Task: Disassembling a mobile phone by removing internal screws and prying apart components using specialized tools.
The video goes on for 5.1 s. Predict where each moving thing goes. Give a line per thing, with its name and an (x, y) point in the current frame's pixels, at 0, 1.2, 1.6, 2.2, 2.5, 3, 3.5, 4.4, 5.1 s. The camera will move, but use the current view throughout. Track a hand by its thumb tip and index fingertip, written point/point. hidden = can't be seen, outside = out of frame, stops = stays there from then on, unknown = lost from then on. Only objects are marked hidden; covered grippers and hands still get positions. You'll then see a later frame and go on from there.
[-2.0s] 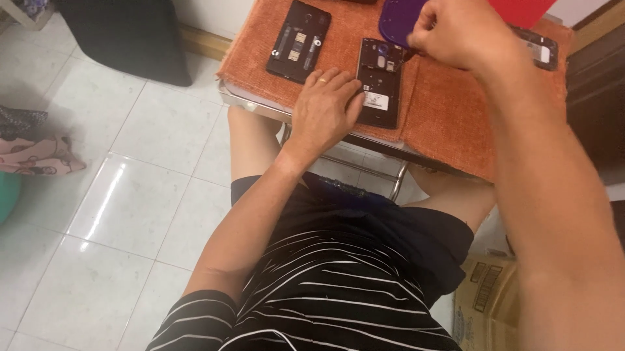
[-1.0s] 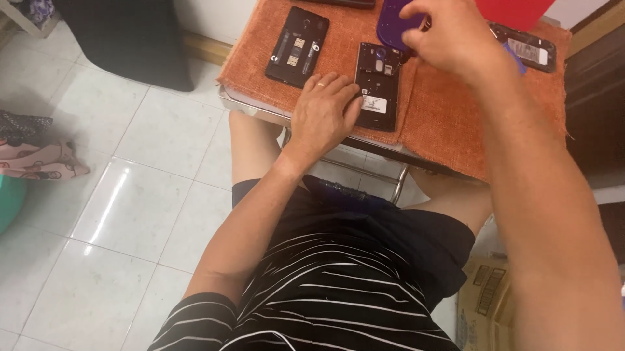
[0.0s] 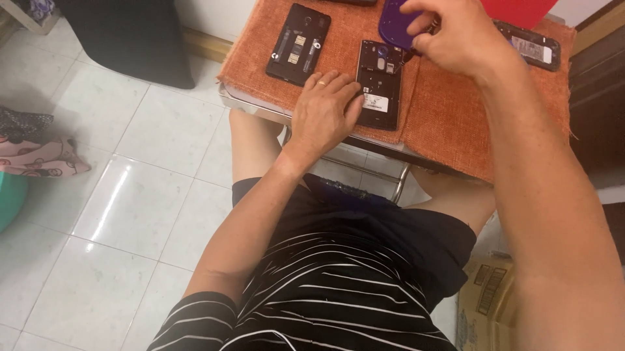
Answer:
left hand: (363, 97)/(360, 85) (363, 95)/(361, 87) (363, 95)/(360, 86) (346, 83)/(348, 96) (349, 86)/(353, 91) (357, 94)/(359, 86) stops
right hand: (421, 42)/(402, 13) (416, 36)/(403, 12) (414, 35)/(410, 21) (421, 40)/(407, 15) (424, 44)/(408, 13) (408, 33)/(406, 16) (424, 45)/(402, 15) (426, 40)/(408, 28) (422, 41)/(404, 20)

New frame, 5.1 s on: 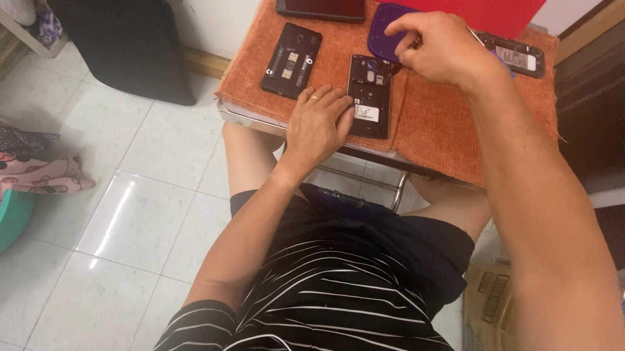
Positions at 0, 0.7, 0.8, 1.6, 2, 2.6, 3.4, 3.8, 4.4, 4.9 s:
right hand: (407, 55)/(389, 36) (405, 56)/(391, 33) (397, 47)/(397, 36) (411, 48)/(392, 33) (407, 52)/(398, 39) (411, 45)/(392, 37) (409, 52)/(385, 35) (402, 56)/(399, 40) (407, 56)/(384, 33) (399, 47)/(393, 31)

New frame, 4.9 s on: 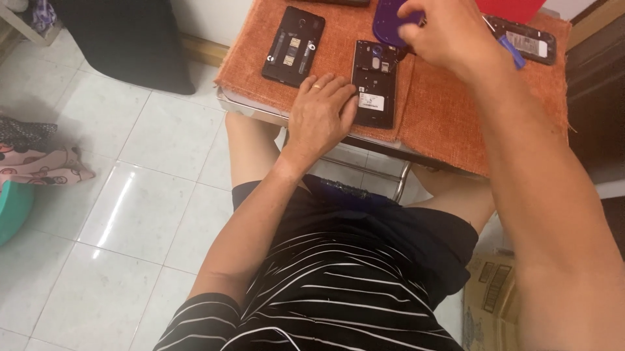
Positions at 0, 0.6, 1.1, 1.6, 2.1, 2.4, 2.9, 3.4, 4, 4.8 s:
left hand: (356, 96)/(354, 90) (356, 96)/(355, 92) (356, 96)/(354, 91) (355, 96)/(353, 90) (356, 96)/(354, 90) (356, 94)/(354, 92) (357, 97)/(354, 90) (355, 95)/(353, 91) (346, 117)/(347, 109) (340, 130)/(342, 116)
right hand: (406, 30)/(400, 14) (401, 37)/(395, 10) (403, 23)/(404, 12) (397, 37)/(406, 48) (400, 37)/(412, 25) (404, 34)/(406, 20) (405, 33)/(404, 20) (410, 37)/(396, 19) (409, 44)/(409, 37) (402, 36)/(404, 21)

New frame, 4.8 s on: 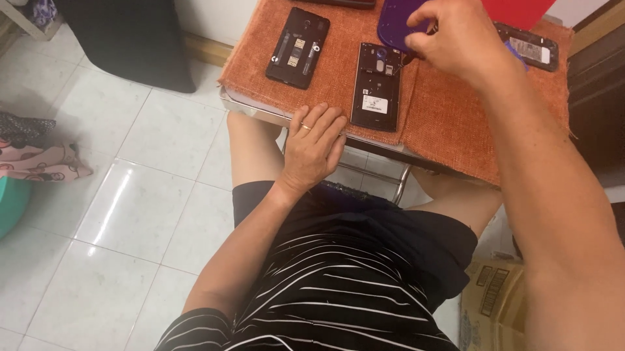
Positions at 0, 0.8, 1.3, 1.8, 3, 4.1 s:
black precision screwdriver: (411, 56) (408, 63) (407, 59) (405, 55) (418, 42) hidden
left hand: (343, 132)/(346, 119) (361, 82)/(360, 85) (328, 97)/(327, 97) (359, 69)/(354, 69) (362, 78)/(358, 79) (363, 77)/(361, 82)
right hand: (408, 40)/(409, 26) (408, 72)/(381, 59) (373, 77)/(368, 80) (409, 64)/(381, 45) (417, 43)/(385, 32) (420, 56)/(416, 51)

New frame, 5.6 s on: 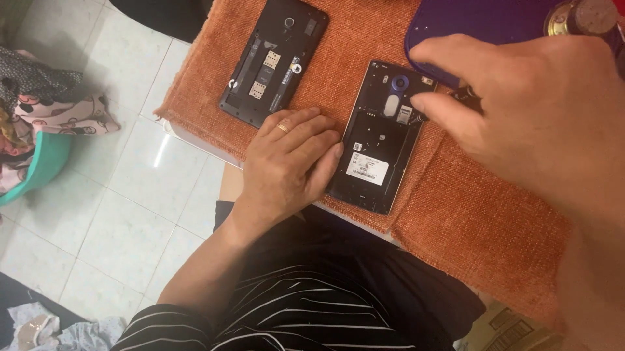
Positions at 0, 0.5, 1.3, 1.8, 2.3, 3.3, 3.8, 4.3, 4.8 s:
black precision screwdriver: (465, 96) (445, 104) (466, 93) (455, 108) (457, 95) (467, 90) (461, 102) (467, 89) (471, 95)
right hand: (416, 97)/(424, 61) (437, 100)/(387, 67) (411, 90)/(416, 58) (429, 99)/(396, 80) (420, 82)/(416, 66) (430, 83)/(429, 63) (432, 100)/(408, 72) (426, 84)/(412, 56) (425, 92)/(420, 74)

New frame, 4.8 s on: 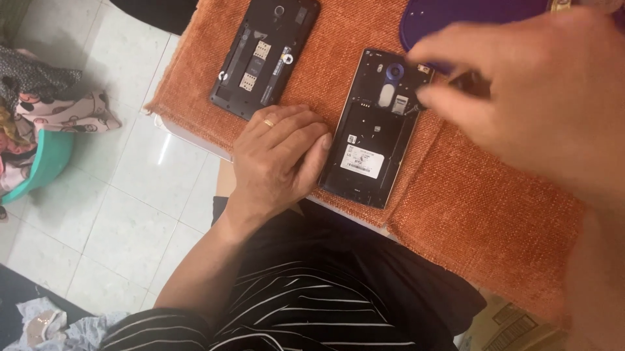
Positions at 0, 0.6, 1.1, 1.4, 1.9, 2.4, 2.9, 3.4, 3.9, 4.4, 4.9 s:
black precision screwdriver: (466, 82) (455, 92) (453, 81) (495, 88) (529, 106) (503, 112) (495, 124) (496, 117) (468, 125) (454, 129) (499, 119)
right hand: (418, 81)/(412, 61) (428, 85)/(392, 60) (414, 75)/(394, 34) (458, 92)/(464, 64) (547, 83)/(581, 32) (506, 96)/(542, 53) (482, 121)/(521, 74) (504, 99)/(537, 52) (473, 111)/(495, 68) (456, 122)/(475, 76) (515, 106)/(537, 57)

